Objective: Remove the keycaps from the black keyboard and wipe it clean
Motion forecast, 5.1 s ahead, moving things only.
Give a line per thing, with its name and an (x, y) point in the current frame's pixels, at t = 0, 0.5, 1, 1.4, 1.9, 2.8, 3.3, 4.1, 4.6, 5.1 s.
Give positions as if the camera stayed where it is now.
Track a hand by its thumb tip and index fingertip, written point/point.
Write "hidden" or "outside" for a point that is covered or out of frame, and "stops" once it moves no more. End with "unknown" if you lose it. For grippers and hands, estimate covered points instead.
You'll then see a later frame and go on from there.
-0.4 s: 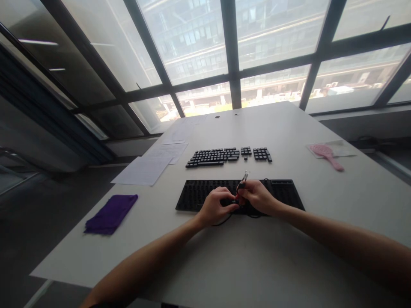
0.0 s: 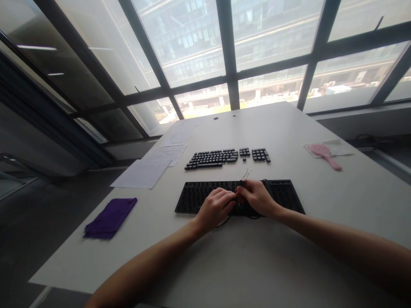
wire keycap puller: (241, 184) (242, 184) (241, 185) (243, 182) (243, 181) (244, 180) (244, 179) (245, 179) (247, 178) (240, 197)
black keycap: hidden hidden (231, 190) (231, 193) (222, 178) (221, 164) (221, 163) (221, 164) hidden hidden
left hand: (234, 203)/(238, 197) (235, 202)/(237, 199) (228, 198)/(233, 194) (230, 196)/(232, 193) (220, 176)/(220, 176) (225, 165)/(227, 164) (224, 164)/(226, 162) (225, 165)/(225, 163) (227, 167)/(228, 165) (234, 194)/(239, 195)
right hand: (237, 188)/(239, 195) (237, 188)/(238, 195) (235, 191)/(233, 194) (236, 186)/(235, 191) (237, 183)/(237, 188) (237, 183)/(238, 189) (239, 182)/(238, 187) (240, 183)/(239, 187) (243, 183)/(245, 189) (241, 202)/(244, 208)

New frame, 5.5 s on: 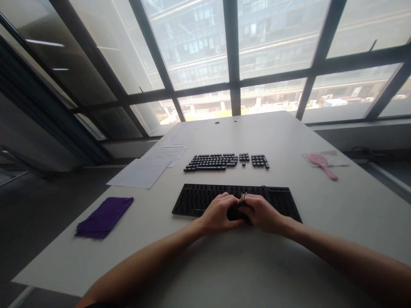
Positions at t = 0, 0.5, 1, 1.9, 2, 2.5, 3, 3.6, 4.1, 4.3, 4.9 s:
wire keycap puller: (242, 202) (247, 192) (249, 189) (251, 185) (250, 185) (250, 186) (250, 185) (253, 190) (249, 207) (251, 201) (255, 193)
black keycap: hidden (239, 201) (239, 200) (227, 176) (227, 175) (229, 174) (224, 167) hidden hidden hidden hidden
left hand: (242, 220)/(239, 211) (240, 209)/(242, 197) (239, 204)/(243, 194) (228, 176)/(229, 177) (227, 177)/(229, 177) (229, 174)/(230, 173) (228, 169)/(229, 168) (237, 187)/(244, 187) (243, 215)/(249, 211) (252, 224)/(248, 215) (247, 210)/(247, 195)
right hand: (241, 208)/(241, 213) (242, 199)/(241, 202) (244, 194)/(243, 198) (245, 188)/(246, 193) (245, 188)/(245, 194) (245, 188)/(245, 194) (244, 188)/(245, 195) (251, 196)/(254, 202) (250, 212)/(249, 218) (251, 209)/(251, 216) (252, 199)/(251, 204)

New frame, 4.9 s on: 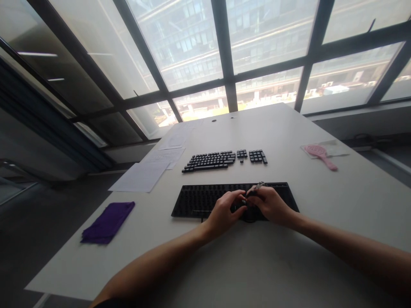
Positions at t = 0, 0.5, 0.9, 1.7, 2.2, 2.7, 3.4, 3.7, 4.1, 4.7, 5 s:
wire keycap puller: (252, 190) (255, 184) (254, 185) (254, 185) (254, 185) (254, 184) (256, 192) (254, 200) (259, 196) (261, 193) (262, 191)
black keycap: (245, 201) (247, 199) (243, 196) (233, 175) (230, 165) (230, 164) hidden hidden hidden hidden hidden
left hand: (245, 208)/(245, 193) (245, 205)/(250, 202) (243, 196)/(244, 196) (233, 172)/(237, 174) (232, 167)/(234, 163) (231, 166)/(234, 164) (246, 199)/(254, 199) (245, 202)/(253, 202) (260, 221)/(254, 215) (254, 208)/(254, 198) (253, 207)/(256, 199)
right hand: (249, 197)/(249, 202) (250, 190)/(250, 197) (250, 187)/(251, 193) (249, 188)/(250, 195) (249, 188)/(250, 195) (249, 188)/(250, 195) (256, 197)/(260, 203) (256, 207)/(257, 212) (259, 206)/(257, 209) (259, 200)/(256, 201) (261, 198)/(258, 201)

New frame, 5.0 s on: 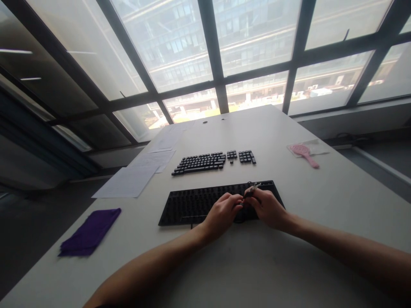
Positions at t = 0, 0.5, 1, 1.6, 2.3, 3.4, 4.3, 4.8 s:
black keycap: (243, 202) (243, 201) (242, 198) (240, 199) (226, 167) stops
left hand: (241, 207)/(244, 200) (240, 205)/(243, 206) (238, 205)/(243, 203) (239, 201)/(242, 196) (229, 168)/(229, 167) (237, 185)/(241, 186) (252, 217)/(247, 213) (251, 212)/(251, 206)
right hand: (248, 198)/(246, 202) (246, 192)/(247, 194) (247, 193)/(247, 194) (245, 191)/(247, 192) (246, 189)/(247, 192) (250, 193)/(252, 197) (251, 204)/(252, 208) (251, 198)/(254, 200)

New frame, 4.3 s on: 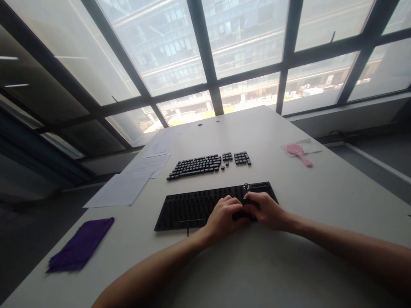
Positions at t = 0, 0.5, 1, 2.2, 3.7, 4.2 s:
wire keycap puller: (246, 198) (249, 192) (250, 187) (251, 185) (253, 184) (251, 195)
black keycap: hidden (245, 207) (244, 205) (227, 168) stops
left hand: (249, 220)/(244, 216) (247, 215)/(247, 208) (243, 211)/(247, 204) (227, 170)/(231, 169) (227, 164)/(228, 165) (239, 208)/(246, 206)
right hand: (247, 206)/(248, 210) (247, 200)/(249, 202) (247, 191)/(248, 191) (247, 188)/(248, 192) (250, 186)/(251, 191) (251, 201)/(254, 205)

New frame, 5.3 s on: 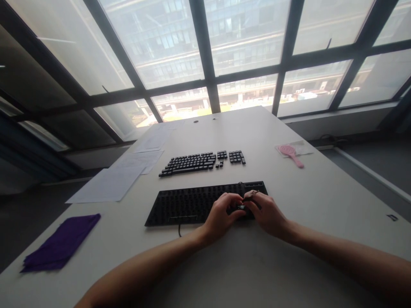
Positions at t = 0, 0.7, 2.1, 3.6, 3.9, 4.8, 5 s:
wire keycap puller: (249, 197) (253, 190) (252, 189) (259, 200) (260, 201) (262, 197) (260, 205)
black keycap: (242, 205) (239, 194) (225, 164) stops
left hand: (245, 214)/(242, 202) (240, 195)/(238, 192) (222, 163)/(223, 159) (257, 222)/(255, 212) stops
right hand: (247, 202)/(244, 204) (249, 193)/(249, 197) (249, 194)/(250, 198) (260, 207)/(259, 213) (261, 206)/(259, 210) (261, 203)/(261, 207) (261, 208)/(259, 215)

